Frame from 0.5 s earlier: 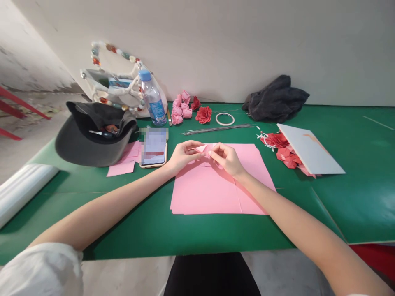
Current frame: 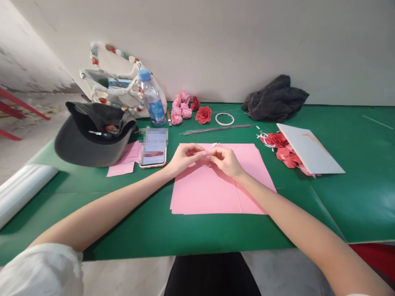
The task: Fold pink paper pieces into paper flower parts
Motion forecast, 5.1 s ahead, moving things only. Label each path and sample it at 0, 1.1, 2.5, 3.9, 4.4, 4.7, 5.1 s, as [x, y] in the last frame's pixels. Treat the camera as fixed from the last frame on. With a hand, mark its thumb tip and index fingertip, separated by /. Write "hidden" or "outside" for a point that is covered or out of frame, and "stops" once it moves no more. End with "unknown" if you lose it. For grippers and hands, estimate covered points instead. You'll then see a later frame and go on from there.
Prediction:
left hand: [207, 154]/[207, 154] [208, 153]/[204, 158] [205, 149]/[201, 152] [211, 159]/[205, 164] [210, 160]/[207, 164] [210, 162]/[205, 165] [210, 158]/[206, 163]
right hand: [206, 156]/[207, 159] [212, 152]/[210, 148] [209, 153]/[208, 154] [208, 153]/[213, 151] stops

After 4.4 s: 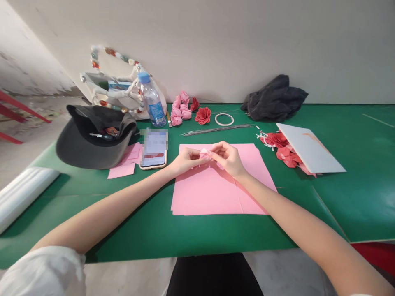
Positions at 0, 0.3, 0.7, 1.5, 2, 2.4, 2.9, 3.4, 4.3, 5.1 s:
small pink paper piece: [206, 154] [205, 154] [205, 153] [212, 149] hidden hidden hidden hidden hidden hidden
left hand: [210, 160]/[207, 165] [211, 162]/[206, 166] [210, 159]/[207, 164] [205, 149]/[201, 153] [201, 145]/[198, 151] [210, 159]/[206, 158] [205, 148]/[202, 157] [212, 161]/[209, 164] stops
right hand: [209, 153]/[213, 152] [209, 154]/[213, 153] [208, 154]/[212, 152] [217, 145]/[216, 144] [204, 157]/[209, 160] [209, 153]/[210, 155] [212, 150]/[210, 149] [209, 155]/[207, 151] [209, 154]/[209, 153] [207, 156]/[208, 158]

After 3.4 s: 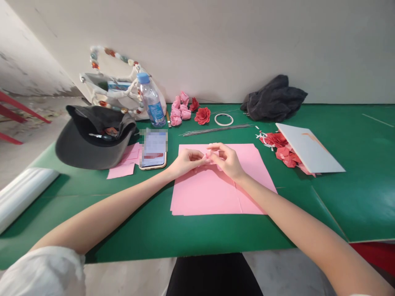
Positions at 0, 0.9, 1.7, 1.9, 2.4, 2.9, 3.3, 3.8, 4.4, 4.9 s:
left hand: [211, 161]/[208, 164] [208, 158]/[209, 165] [210, 160]/[208, 167] [208, 158]/[208, 165] [205, 153]/[205, 160] stops
right hand: [208, 155]/[207, 152] [208, 154]/[208, 153] [206, 156]/[207, 158] [209, 152]/[209, 154] [209, 153]/[211, 151] [208, 154]/[207, 154] [207, 156]/[207, 154] [206, 155]/[208, 156] [206, 156]/[207, 158] [204, 158]/[208, 160]

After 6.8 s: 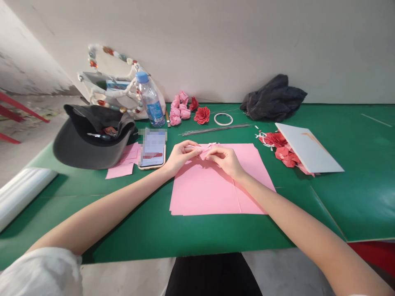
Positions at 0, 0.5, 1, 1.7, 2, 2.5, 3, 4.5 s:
left hand: [203, 151]/[200, 149] [204, 151]/[201, 150] [204, 158]/[200, 147] [206, 157]/[204, 158] [208, 159]/[207, 160] [208, 159]/[206, 158] [206, 157]/[206, 156] [209, 161]/[208, 160]
right hand: [205, 157]/[206, 159] [204, 160]/[214, 157] [205, 157]/[211, 145] [208, 153]/[207, 149] [209, 153]/[210, 152] [209, 154]/[209, 154] stops

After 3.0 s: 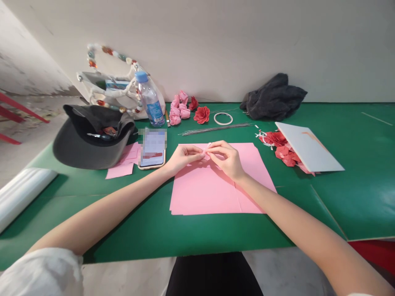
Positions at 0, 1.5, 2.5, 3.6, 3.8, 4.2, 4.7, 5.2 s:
small pink paper piece: [206, 154] [208, 157] [207, 156] [204, 156] [205, 156] [206, 155] [209, 150] [213, 143]

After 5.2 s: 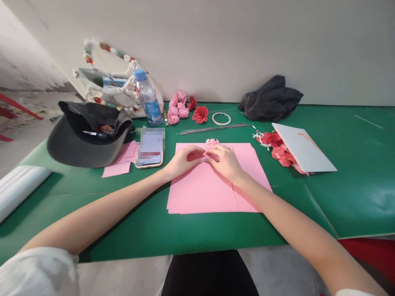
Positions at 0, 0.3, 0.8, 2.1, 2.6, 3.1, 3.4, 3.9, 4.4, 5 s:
left hand: [205, 160]/[206, 154] [204, 158]/[204, 154] [202, 151]/[200, 155] [204, 154]/[203, 157] [205, 157]/[204, 162] [206, 160]/[208, 161] [206, 161]/[207, 161] [208, 161]/[207, 160] [206, 154]/[204, 157] [204, 153]/[204, 155]
right hand: [203, 158]/[205, 156] [207, 153]/[205, 157] [209, 153]/[205, 151] [209, 151]/[209, 148] [209, 152]/[208, 150] [205, 155]/[206, 156] [205, 155]/[206, 156] [206, 154]/[207, 156] [208, 152]/[211, 151] [207, 154]/[206, 154]

